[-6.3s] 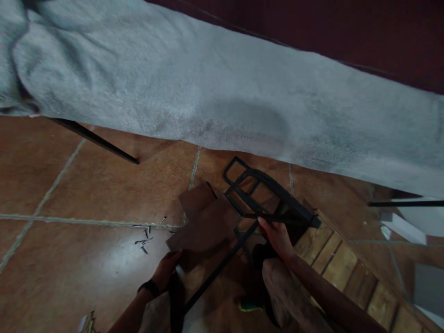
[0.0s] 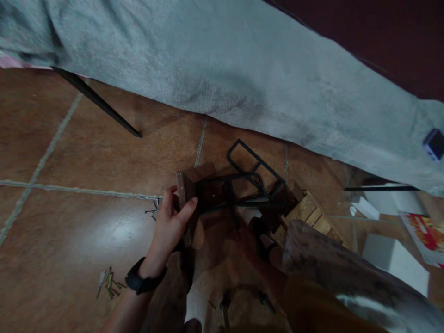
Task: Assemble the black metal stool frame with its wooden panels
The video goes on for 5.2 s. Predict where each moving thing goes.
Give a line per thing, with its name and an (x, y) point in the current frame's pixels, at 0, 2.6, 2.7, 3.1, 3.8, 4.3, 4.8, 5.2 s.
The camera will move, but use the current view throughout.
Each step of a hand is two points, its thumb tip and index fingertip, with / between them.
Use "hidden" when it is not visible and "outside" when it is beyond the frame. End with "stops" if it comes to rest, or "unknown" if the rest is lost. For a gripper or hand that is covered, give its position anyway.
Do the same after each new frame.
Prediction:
dark brown wooden panel: (187, 202) (185, 209) (185, 211) (184, 208) (182, 216) (174, 212) (175, 216) (169, 220)
black metal stool side frame: (257, 170) (277, 165) (286, 172) (280, 179) (253, 211) (224, 200) (257, 188) (255, 193)
left hand: (195, 199)/(186, 188) (188, 197)/(177, 183) (189, 198)/(177, 182) (193, 201)/(174, 175) (181, 201)/(173, 180) (173, 202)/(166, 180) (168, 199)/(165, 178) (164, 200)/(160, 177)

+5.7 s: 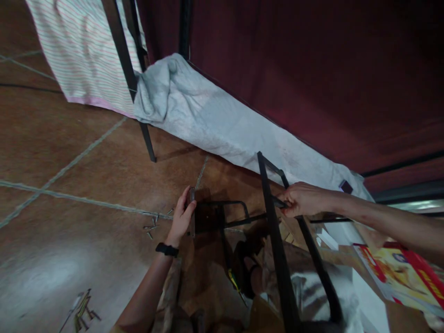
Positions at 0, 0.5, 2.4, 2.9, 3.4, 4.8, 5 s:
black metal stool side frame: (291, 227) (277, 226) (226, 207) (228, 211) (237, 204) (236, 207) (233, 209)
right hand: (289, 213)/(291, 213) (263, 195)/(265, 195) (231, 199)/(232, 205) (230, 201)/(230, 205) (239, 197)/(239, 202) (237, 201)/(237, 206) (235, 200)/(233, 206)

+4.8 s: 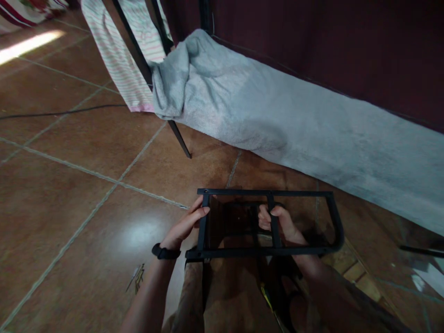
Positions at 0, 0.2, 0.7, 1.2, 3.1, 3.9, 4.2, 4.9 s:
black metal stool side frame: (271, 222) (267, 223) (256, 224) (249, 224) (274, 228) (270, 218) (270, 216) (267, 215)
left hand: (207, 209)/(212, 197) (207, 208)/(212, 196) (209, 205)/(214, 195) (211, 205)/(212, 195) (215, 204)/(218, 196) (212, 205)/(215, 196) stops
right hand: (272, 214)/(272, 220) (270, 211)/(267, 219) (263, 214)/(265, 223) (253, 226)/(257, 235) (317, 262)/(302, 257) (311, 238)/(304, 245) (309, 236)/(301, 240) (291, 281)/(285, 275)

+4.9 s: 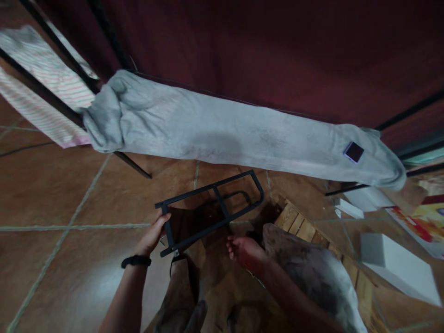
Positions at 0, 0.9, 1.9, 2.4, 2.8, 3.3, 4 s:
dark brown wooden panel: (178, 228) (172, 237) (170, 244) (172, 245) stops
black metal stool side frame: (218, 205) (210, 211) (201, 216) (202, 218) (197, 217) stops
right hand: (233, 240)/(230, 239) (165, 203)/(164, 207) (167, 207)/(167, 212) (158, 211)/(164, 208) (162, 209)/(164, 207) (165, 211)/(164, 208) (164, 213)/(162, 210)

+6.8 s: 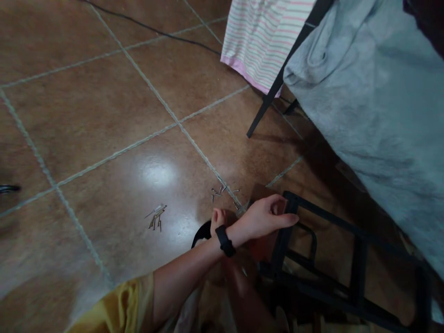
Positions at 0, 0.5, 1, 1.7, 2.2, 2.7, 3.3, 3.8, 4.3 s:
black metal stool side frame: (355, 268) (356, 264) (369, 276) (362, 276) (354, 273) (337, 271) (329, 272) (328, 273) (321, 272)
small silver screw: hidden hidden hidden (299, 198) (298, 198) (297, 202) (299, 206) (308, 206) (300, 206)
left hand: (299, 219)/(291, 210) (297, 218)/(287, 212) (302, 219)/(295, 207) (300, 220)/(294, 205) (300, 220)/(294, 203) (289, 212)/(294, 212) (286, 209)/(291, 212) stops

